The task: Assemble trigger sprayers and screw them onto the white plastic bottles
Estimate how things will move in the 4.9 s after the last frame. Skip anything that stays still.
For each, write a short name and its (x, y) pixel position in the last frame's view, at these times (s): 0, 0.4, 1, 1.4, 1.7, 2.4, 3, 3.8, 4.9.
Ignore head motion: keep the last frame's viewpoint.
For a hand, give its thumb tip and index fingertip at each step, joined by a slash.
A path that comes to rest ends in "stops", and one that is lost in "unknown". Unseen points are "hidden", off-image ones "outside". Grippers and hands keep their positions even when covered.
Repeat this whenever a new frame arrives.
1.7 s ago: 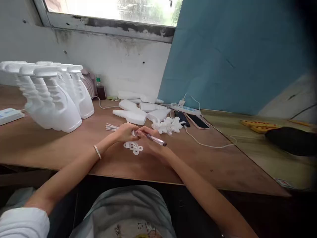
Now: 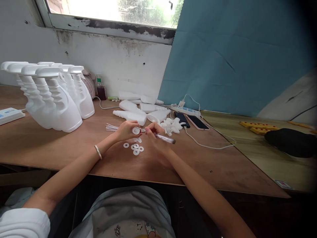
clear-handled screwdriver: (159, 137) (158, 139) (156, 129) (158, 131) (155, 131) (155, 132) (143, 133) (148, 128) (149, 129)
white trigger sprayer head: (135, 130) (136, 131) (137, 132) (136, 131) (135, 132) (131, 124) (138, 125) (149, 124) (151, 125)
white ring gasket: (136, 131) (136, 132) (137, 133) (137, 131) (134, 138) (126, 155) stops
bunch of thin white dip tubes: (113, 128) (113, 128) (113, 128) (113, 128) (113, 128) (113, 128) (113, 128) (123, 130) (119, 131)
left hand: (142, 134)/(138, 133) (142, 134)/(139, 134) (143, 136)/(141, 136) (140, 132)/(138, 132) (137, 128)/(138, 129) (135, 124)/(131, 123) (141, 125)/(138, 127) (134, 131)/(133, 131) (132, 132)/(132, 133)
right hand: (146, 127)/(150, 133) (143, 129)/(149, 137) (143, 127)/(147, 134) (145, 127)/(146, 130) (146, 128)/(142, 128) (146, 131)/(142, 127) (138, 132)/(140, 129) (150, 129)/(152, 127) (152, 130)/(153, 129)

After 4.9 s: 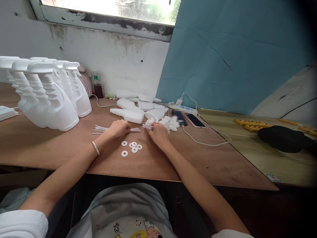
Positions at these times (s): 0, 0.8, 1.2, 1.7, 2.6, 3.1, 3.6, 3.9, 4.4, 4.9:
clear-handled screwdriver: (147, 127) (150, 126) (139, 137) (131, 140) stops
bunch of thin white dip tubes: (117, 130) (115, 131) (114, 131) (109, 131) stops
white plastic bottle: (61, 110) (61, 110) (61, 110) (68, 103) (77, 92) (129, 117) (136, 119) (130, 117) (128, 122) (125, 122)
white trigger sprayer head: (42, 69) (42, 69) (42, 69) (46, 61) (54, 47) (161, 121) (132, 113) (90, 85) (95, 102) (90, 98)
left hand: (130, 130)/(130, 131) (128, 131)/(128, 128) (131, 129)/(130, 120) unknown
right hand: (150, 128)/(151, 127) (153, 127)/(153, 124) (144, 137)/(139, 133) (138, 141)/(135, 140) (137, 138)/(134, 136) (144, 125)/(147, 126) (139, 130)/(146, 119) (141, 126)/(145, 117) (137, 129)/(141, 123) (133, 134)/(139, 124)

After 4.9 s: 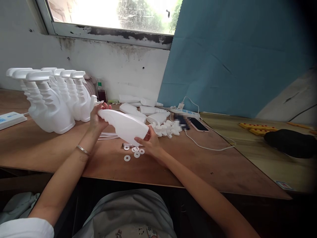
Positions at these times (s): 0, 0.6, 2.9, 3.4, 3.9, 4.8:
white plastic bottle: (127, 127) (127, 127) (125, 129) (132, 128) (146, 123) (166, 105)
white trigger sprayer head: (95, 104) (95, 105) hidden (95, 111) (92, 111) (89, 115)
thin white dip tube: hidden hidden hidden hidden (112, 121) (123, 104)
right hand: (136, 138)/(141, 128) (137, 137)/(141, 128) (137, 144)/(138, 130) (150, 138)/(140, 135) (161, 130)/(160, 122) (176, 118)/(180, 109)

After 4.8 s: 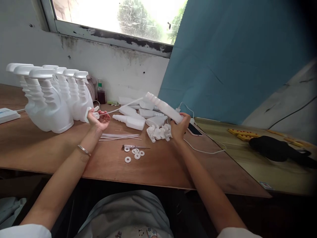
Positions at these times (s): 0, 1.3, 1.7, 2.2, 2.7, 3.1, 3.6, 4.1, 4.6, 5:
white plastic bottle: (166, 109) (149, 111) (154, 111) stops
white trigger sprayer head: (90, 114) (98, 112) (103, 114) (113, 113) (121, 122) (120, 121) (120, 120) (110, 114) (97, 110) (94, 114)
thin white dip tube: (125, 106) (126, 119) (132, 123) (142, 133) (135, 167) (130, 169) (137, 164) (147, 148) (126, 121) (122, 127)
left hand: (93, 109)/(97, 111) (107, 110)/(106, 113) (112, 112)/(110, 115) (121, 114)/(121, 117) unknown
right hand: (175, 121)/(179, 113) (155, 109)/(156, 105) (136, 107)/(136, 106) (119, 123)/(119, 125) (122, 128)/(121, 137) (122, 129)/(122, 137) (122, 128)/(125, 136) (135, 119)/(132, 126) (155, 113)/(151, 116) (137, 120)/(138, 121)

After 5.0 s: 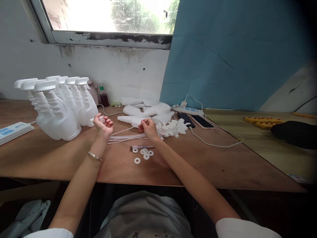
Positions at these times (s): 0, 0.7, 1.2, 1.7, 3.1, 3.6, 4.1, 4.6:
clear-handled screwdriver: (143, 147) (143, 147) (141, 146) (140, 142) (151, 130) (152, 129) (156, 124) (157, 123)
white trigger sprayer head: (100, 119) (124, 117) (128, 120) (128, 122) (136, 124) (137, 127) stops
thin white dip tube: (128, 130) (129, 137) hidden hidden hidden hidden hidden hidden
left hand: (101, 114)/(102, 118) (131, 120)/(130, 119) (130, 118)/(129, 125) (134, 122)/(130, 120) (139, 127)/(136, 121) (140, 130)/(138, 124) (142, 132)/(139, 127) (141, 131)/(139, 127)
right hand: (142, 121)/(144, 122) (142, 130)/(140, 128) (136, 148)/(137, 145) (137, 143)/(137, 142) (147, 133)/(149, 131) (146, 131)/(149, 128) (151, 125)/(154, 123) (153, 121)/(157, 120)

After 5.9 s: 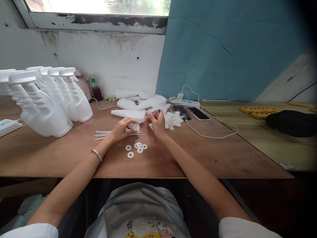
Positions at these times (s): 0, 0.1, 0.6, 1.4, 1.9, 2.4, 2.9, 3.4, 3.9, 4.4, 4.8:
clear-handled screwdriver: (148, 118) (149, 118) (150, 117) (149, 120) (151, 117) (151, 117) (150, 117) (152, 119) (143, 126) (152, 128) (144, 123)
white trigger sprayer head: (135, 126) (135, 126) (136, 128) (136, 127) (135, 124) (136, 123) (135, 120) (128, 117) (127, 116) (133, 122) (135, 122)
white ring gasket: (136, 127) (136, 127) hidden hidden hidden hidden hidden hidden (136, 139) (133, 147) (133, 147)
left hand: (136, 131)/(137, 124) (136, 131)/(137, 124) (137, 131)/(138, 129) (135, 128)/(137, 127) (134, 125)/(137, 122) (135, 124)/(136, 121) (133, 123)/(136, 116) (132, 121)/(129, 109) (131, 119)/(126, 111) (133, 121)/(130, 114) (135, 123)/(134, 116)
right hand: (148, 112)/(153, 114) (149, 112)/(153, 114) (150, 112)/(154, 112) (152, 114)/(156, 113) (156, 112)/(159, 113) (154, 113)/(157, 114) (153, 115)/(154, 115) (154, 115)/(155, 116) (143, 123)/(147, 122) (148, 116)/(150, 122) (135, 126)/(138, 119)

